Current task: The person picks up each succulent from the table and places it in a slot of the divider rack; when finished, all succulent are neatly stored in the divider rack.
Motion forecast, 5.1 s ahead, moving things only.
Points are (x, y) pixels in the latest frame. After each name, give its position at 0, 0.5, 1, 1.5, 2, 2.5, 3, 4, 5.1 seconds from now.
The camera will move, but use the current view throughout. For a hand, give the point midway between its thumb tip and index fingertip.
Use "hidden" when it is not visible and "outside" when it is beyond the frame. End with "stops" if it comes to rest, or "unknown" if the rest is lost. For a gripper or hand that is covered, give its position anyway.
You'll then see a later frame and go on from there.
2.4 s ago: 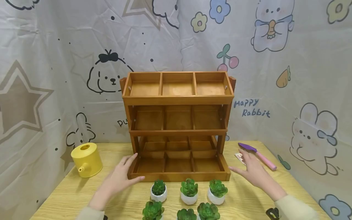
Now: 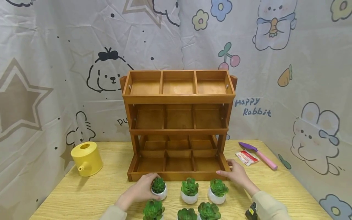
small dark green succulent in white pot: (158, 188) (156, 182) (151, 164) (151, 162) (150, 163) stops
left hand: (163, 186) (159, 180) (153, 163) (154, 161) (153, 162) (153, 162) (153, 162) (153, 162) (156, 165)

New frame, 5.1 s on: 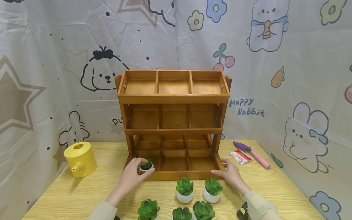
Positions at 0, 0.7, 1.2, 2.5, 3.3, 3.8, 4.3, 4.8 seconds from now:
leafy green succulent in white pot: (149, 211) (149, 211) (148, 211) (150, 211) (155, 193) (163, 176) (172, 163) (177, 160)
left hand: (152, 165) (153, 205) (152, 208) (154, 210) (158, 192) (166, 174) (174, 162) (178, 158)

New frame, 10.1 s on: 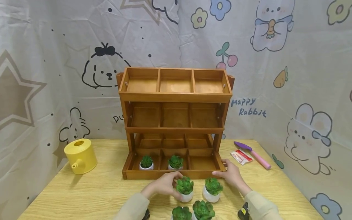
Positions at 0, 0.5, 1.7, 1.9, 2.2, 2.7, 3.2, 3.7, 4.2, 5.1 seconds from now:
leafy green succulent in white pot: (185, 189) (185, 189) (185, 187) (187, 185) (189, 179) (197, 169) (199, 165) (200, 162) (201, 160) (205, 160)
left hand: (184, 185) (185, 188) (186, 186) (188, 184) (192, 179) (199, 168) (201, 163) (202, 160) (203, 158) (205, 160)

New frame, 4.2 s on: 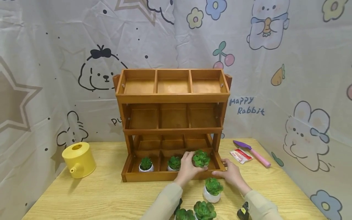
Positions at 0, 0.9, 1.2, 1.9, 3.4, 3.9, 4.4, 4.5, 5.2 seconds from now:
left hand: (202, 158) (204, 160) (204, 160) (204, 161) (203, 158) (214, 159) (212, 183) (213, 185) (212, 187)

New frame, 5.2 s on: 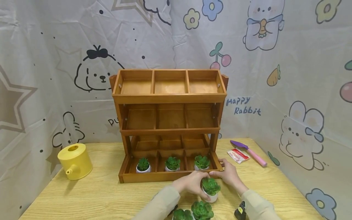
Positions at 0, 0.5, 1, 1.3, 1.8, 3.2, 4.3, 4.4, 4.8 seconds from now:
leafy green succulent in white pot: (210, 189) (210, 187) (208, 180) (201, 173) (177, 155) (141, 122) stops
left hand: (209, 187) (209, 186) (207, 178) (201, 171) (178, 153) (143, 121) stops

